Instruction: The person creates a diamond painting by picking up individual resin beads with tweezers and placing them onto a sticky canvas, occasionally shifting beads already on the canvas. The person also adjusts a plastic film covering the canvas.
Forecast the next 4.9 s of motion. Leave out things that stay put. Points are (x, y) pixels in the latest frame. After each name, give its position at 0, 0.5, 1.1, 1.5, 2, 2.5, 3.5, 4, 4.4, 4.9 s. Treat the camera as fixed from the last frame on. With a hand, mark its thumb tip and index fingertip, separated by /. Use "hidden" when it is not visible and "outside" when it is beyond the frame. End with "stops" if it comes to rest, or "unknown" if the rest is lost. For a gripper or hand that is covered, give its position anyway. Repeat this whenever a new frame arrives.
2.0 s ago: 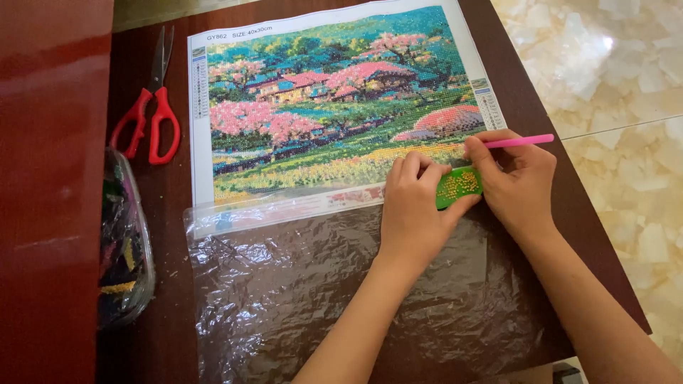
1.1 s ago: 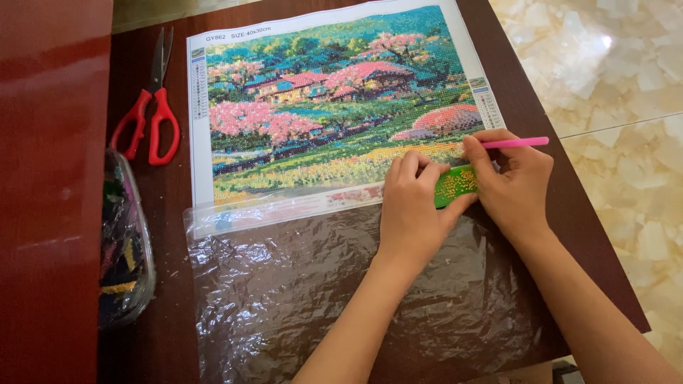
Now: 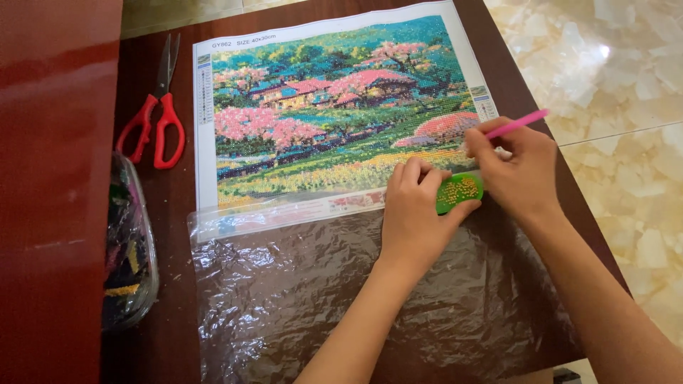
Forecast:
pink applicator pen: (506, 129) (487, 134) (528, 143) (519, 168) (519, 167) (516, 167) (536, 139) (520, 141) stops
right hand: (472, 135)/(469, 139) (458, 143)/(459, 148) (490, 143)/(487, 144) (485, 168)/(483, 171) (484, 167)/(482, 169) (480, 169)/(478, 169) (497, 136)/(492, 143) (483, 142)/(482, 142) stops

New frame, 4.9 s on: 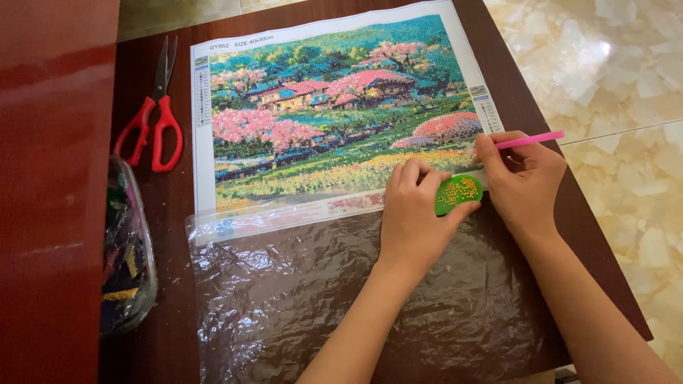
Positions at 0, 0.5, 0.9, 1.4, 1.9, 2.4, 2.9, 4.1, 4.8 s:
pink applicator pen: (519, 142) (515, 140) (506, 127) (507, 121) (512, 132) (538, 145) (518, 164) (506, 140) (506, 165)
right hand: (482, 143)/(482, 143) (479, 143)/(480, 142) (477, 136)/(476, 134) (474, 138)/(475, 139) (478, 143)/(476, 142) (500, 143)/(495, 144) (486, 164)/(485, 168) (471, 138)/(468, 150) (473, 168)/(472, 170)

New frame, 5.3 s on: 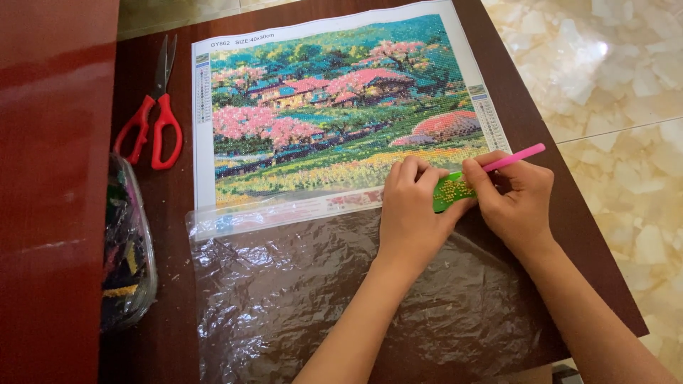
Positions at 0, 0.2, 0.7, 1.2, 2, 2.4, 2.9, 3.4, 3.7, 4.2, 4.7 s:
pink applicator pen: (503, 162) (516, 160) (507, 142) (503, 145) (505, 165) (521, 157) (505, 139) (514, 144) (524, 160) (512, 166) (518, 163)
right hand: (470, 167)/(470, 167) (480, 162)/(477, 165) (471, 145)/(470, 146) (466, 141)/(467, 152) (473, 170)/(471, 171) (483, 160)/(480, 163) (469, 142)/(470, 146) (478, 144)/(477, 147) (487, 158)/(486, 163) (478, 168)/(476, 169) (483, 164)/(480, 165)

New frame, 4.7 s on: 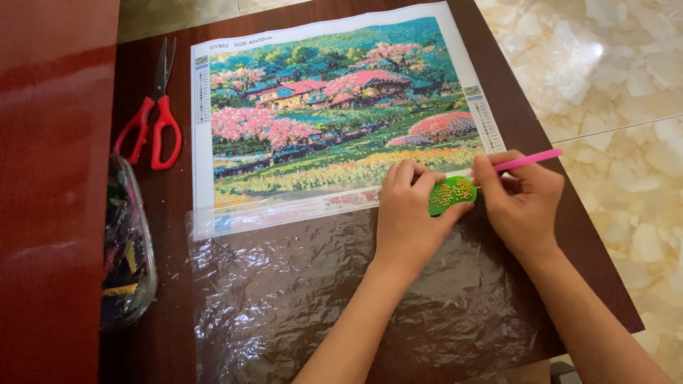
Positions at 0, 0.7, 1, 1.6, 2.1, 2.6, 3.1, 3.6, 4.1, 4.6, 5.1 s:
pink applicator pen: (515, 163) (500, 137) (503, 139) (502, 142) (513, 159) (506, 161) (535, 147) (513, 135) (529, 146) (511, 164) (513, 164)
right hand: (481, 165)/(478, 165) (467, 141)/(466, 142) (470, 136)/(466, 148) (467, 139)/(465, 150) (481, 162)/(476, 167) (474, 166)/(474, 168) (499, 146)/(495, 153) (478, 136)/(477, 137) (491, 146)/(489, 152) (479, 166)/(480, 169) (480, 166)/(480, 169)

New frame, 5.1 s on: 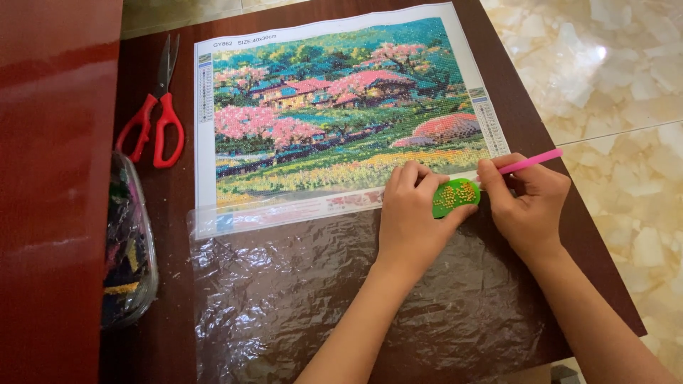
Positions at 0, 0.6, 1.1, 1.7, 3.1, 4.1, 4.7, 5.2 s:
pink applicator pen: (519, 165) (519, 164) (524, 163) (529, 162) (516, 163) (515, 134) (521, 138) (512, 160)
right hand: (485, 167)/(485, 170) (487, 165)/(485, 167) (491, 163)/(487, 166) (494, 163)/(489, 165) (484, 165)/(481, 169) (481, 136)/(479, 141) (487, 137)/(486, 141) (478, 163)/(479, 166)

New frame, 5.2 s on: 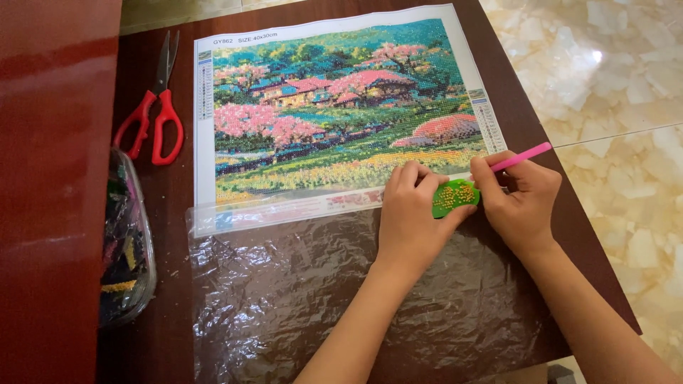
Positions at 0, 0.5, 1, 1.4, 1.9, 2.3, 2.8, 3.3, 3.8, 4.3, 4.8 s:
pink applicator pen: (511, 161) (523, 151) (509, 138) (531, 150) (512, 167) (531, 152) (519, 139) (515, 139) (521, 171) (515, 171) (525, 141)
right hand: (478, 164)/(479, 167) (487, 152)/(484, 156) (476, 140)/(476, 142) (495, 149)/(493, 154) (479, 170)/(479, 173) (493, 151)/(491, 156) (485, 139)/(483, 142) (481, 141)/(481, 143) (486, 170)/(483, 172) (482, 172)/(481, 172) (491, 139)/(490, 142)

